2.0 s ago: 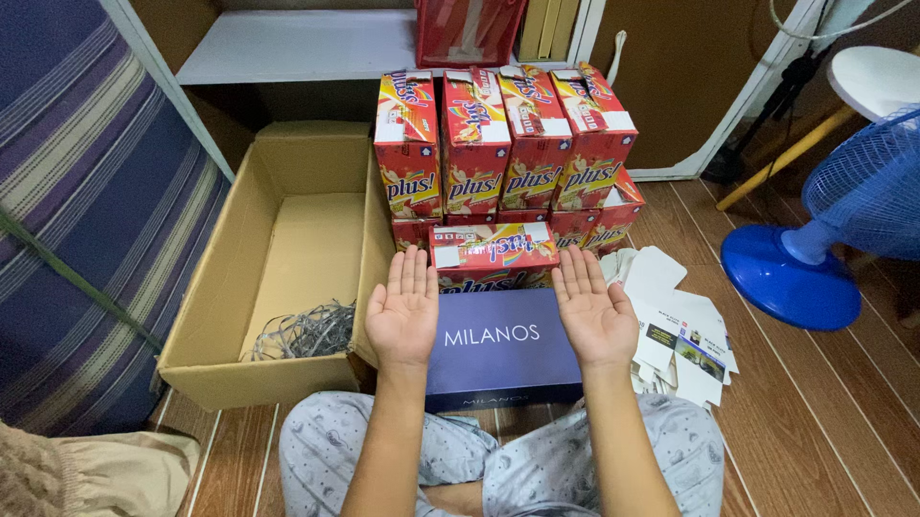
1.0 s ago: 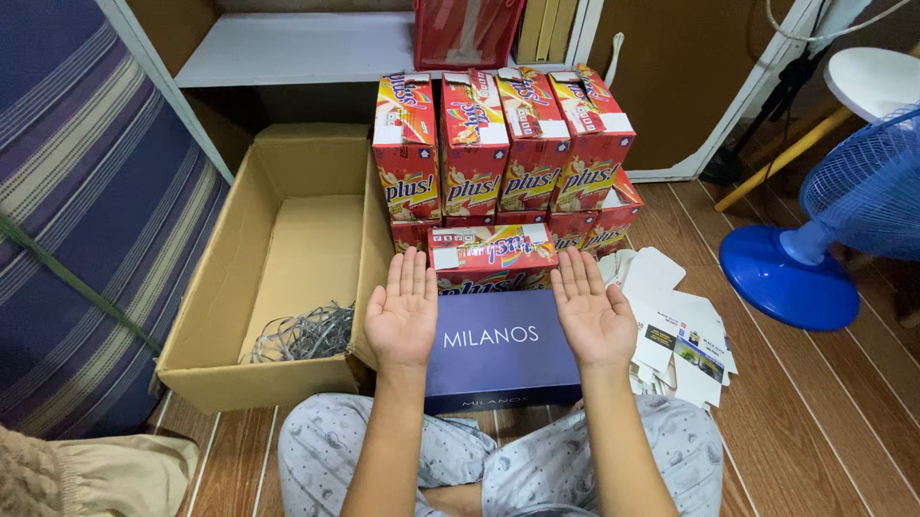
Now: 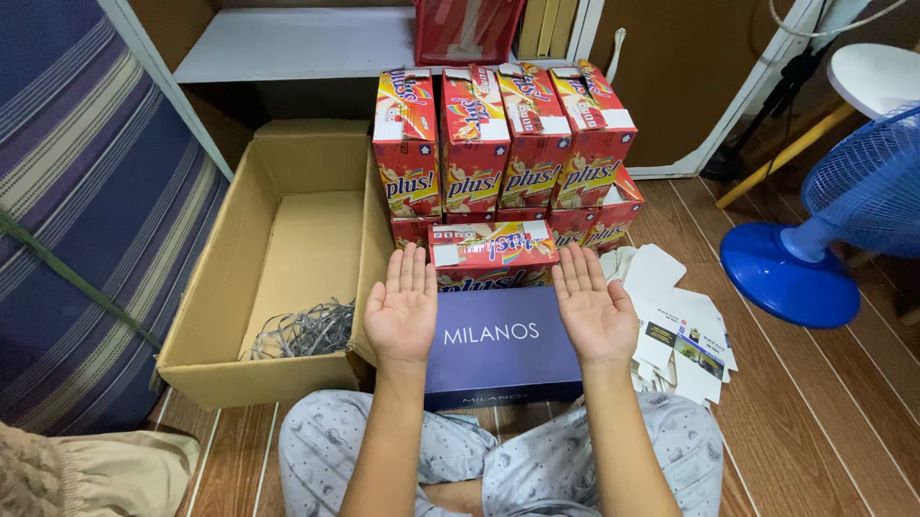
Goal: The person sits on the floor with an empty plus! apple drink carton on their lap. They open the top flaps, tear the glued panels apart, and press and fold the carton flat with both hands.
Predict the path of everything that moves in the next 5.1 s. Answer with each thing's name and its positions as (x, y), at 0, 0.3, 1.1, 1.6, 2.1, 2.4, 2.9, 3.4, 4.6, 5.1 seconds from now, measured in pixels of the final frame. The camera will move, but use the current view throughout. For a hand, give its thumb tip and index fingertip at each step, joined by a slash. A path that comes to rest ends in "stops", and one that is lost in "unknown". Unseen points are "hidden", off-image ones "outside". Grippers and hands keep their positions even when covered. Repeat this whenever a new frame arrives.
red plus! drink carton: (492, 254) (492, 254) (492, 254) (492, 254) (491, 265) (490, 267) (490, 269) (492, 269) (509, 244) (512, 250)
left hand: (380, 281)/(399, 248) (380, 279)/(399, 246) (391, 273)/(409, 247) (402, 265)/(416, 247) (428, 255)/(421, 245) (433, 258)/(417, 247) (437, 269)/(419, 251) (438, 278)/(424, 257) (447, 257)/(427, 229) (442, 260)/(420, 232)
right hand: (612, 279)/(585, 245) (614, 277)/(585, 243) (616, 273)/(591, 244) (597, 267)/(579, 245) (558, 261)/(555, 243) (546, 265)/(558, 242) (536, 266)/(556, 247) (540, 271)/(557, 249) (568, 256)/(591, 228) (575, 259)/(599, 226)

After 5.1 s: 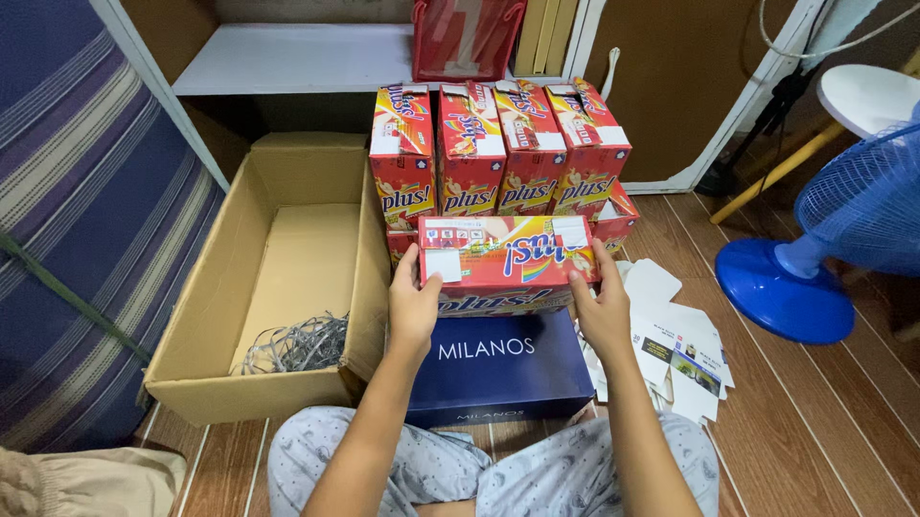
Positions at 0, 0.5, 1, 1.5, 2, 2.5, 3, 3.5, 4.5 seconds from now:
red plus! drink carton: (507, 264) (506, 284) (501, 293) (498, 296) (498, 299) (496, 303) stops
left hand: (438, 273)/(417, 245) (432, 294)/(414, 266) (428, 301)/(413, 275) (427, 302)/(411, 276) (425, 306)/(409, 280) (425, 308)/(408, 284) (424, 309)/(408, 287) (423, 312)/(407, 289) (428, 309)/(402, 279)
right hand: (571, 273)/(595, 241) (572, 291)/(592, 257) (567, 295)/(586, 265) (566, 296)/(583, 267) stops

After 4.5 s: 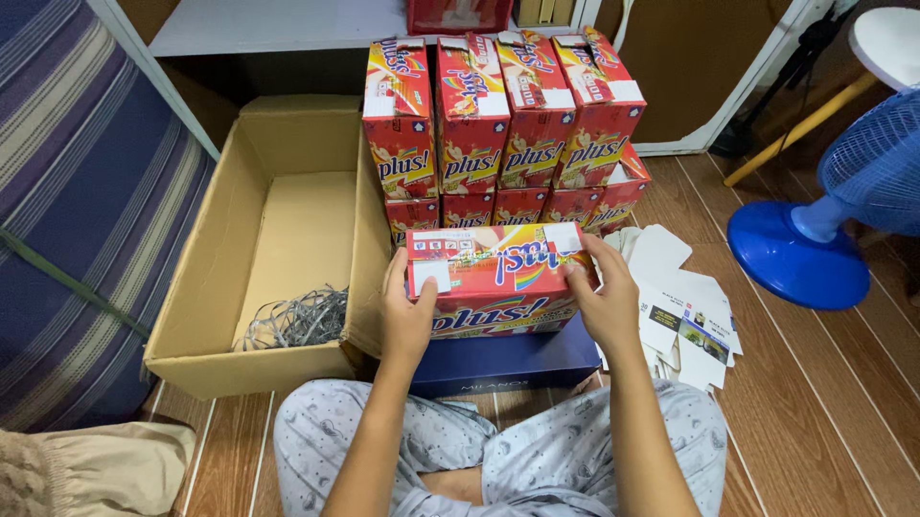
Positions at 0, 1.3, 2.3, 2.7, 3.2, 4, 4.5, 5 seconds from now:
left hand: (431, 279)/(404, 250) (452, 286)/(412, 249) (449, 278)/(414, 245) (431, 262)/(415, 236) (430, 258)/(420, 234) (429, 251)/(420, 233) (430, 252)/(421, 235) (439, 256)/(422, 235)
right hand: (570, 268)/(585, 239) (553, 274)/(556, 250) (544, 273)/(549, 247) (544, 274)/(549, 248) (543, 276)/(548, 248) (543, 275)/(548, 248) (552, 246)/(564, 225) (544, 243)/(573, 225)

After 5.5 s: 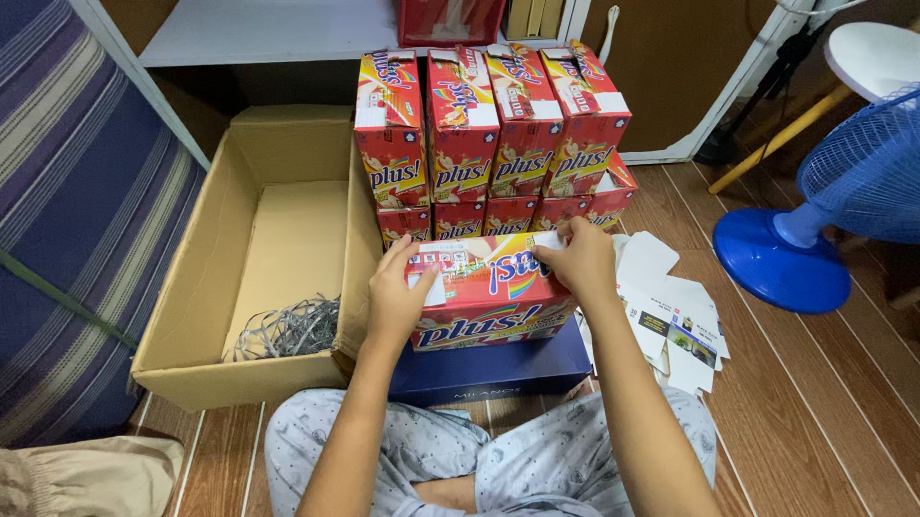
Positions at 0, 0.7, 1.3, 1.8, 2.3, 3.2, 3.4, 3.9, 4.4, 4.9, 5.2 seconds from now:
left hand: (434, 267)/(414, 245) (433, 267)/(415, 246) (432, 267)/(414, 245) (431, 267)/(413, 246) (431, 266)/(413, 246) (431, 257)/(398, 230) stops
right hand: (536, 252)/(564, 238) (537, 251)/(564, 238) (544, 249)/(564, 237) (549, 245)/(564, 235) (534, 249)/(558, 234) (529, 257)/(570, 250) (530, 257)/(566, 259) (539, 257)/(572, 252) (550, 253)/(575, 252) (559, 249)/(572, 250) (561, 242)/(572, 250)

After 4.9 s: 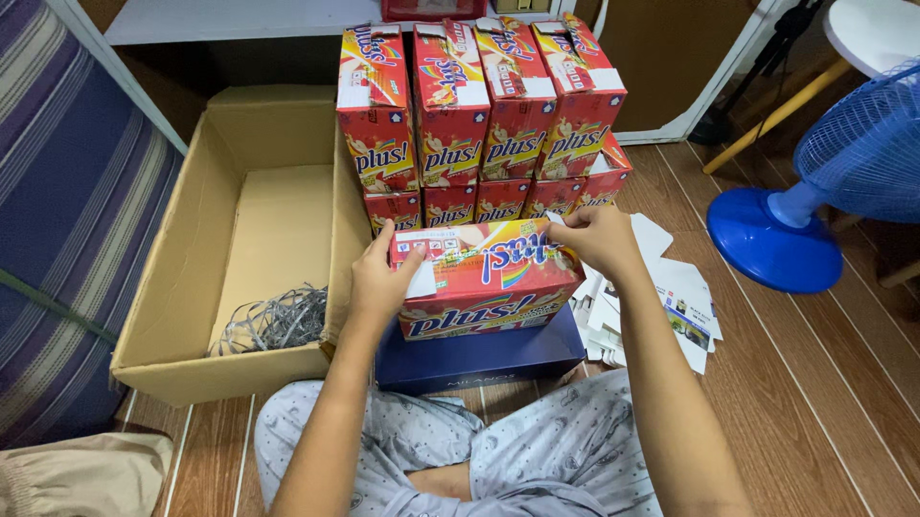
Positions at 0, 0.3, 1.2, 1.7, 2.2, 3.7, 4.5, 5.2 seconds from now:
right hand: (552, 233)/(565, 233) (554, 226)/(565, 234) (568, 209)/(568, 230) (576, 207)/(568, 228) (584, 212)/(576, 235) (592, 227)/(594, 245) (565, 242)/(577, 236) (566, 255)/(583, 238)

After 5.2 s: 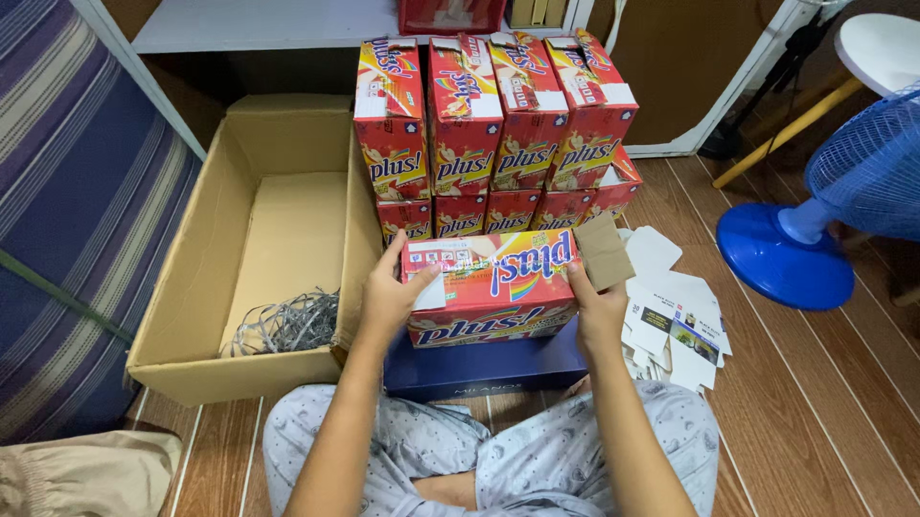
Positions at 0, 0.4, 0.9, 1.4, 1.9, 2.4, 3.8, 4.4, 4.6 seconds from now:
left hand: (436, 268)/(402, 233) (434, 270)/(403, 233) (427, 270)/(407, 231) (425, 267)/(409, 234) (425, 266)/(409, 237) (424, 254)/(409, 239) (420, 217)/(416, 229) (414, 222)/(415, 228) (414, 221)/(417, 227)

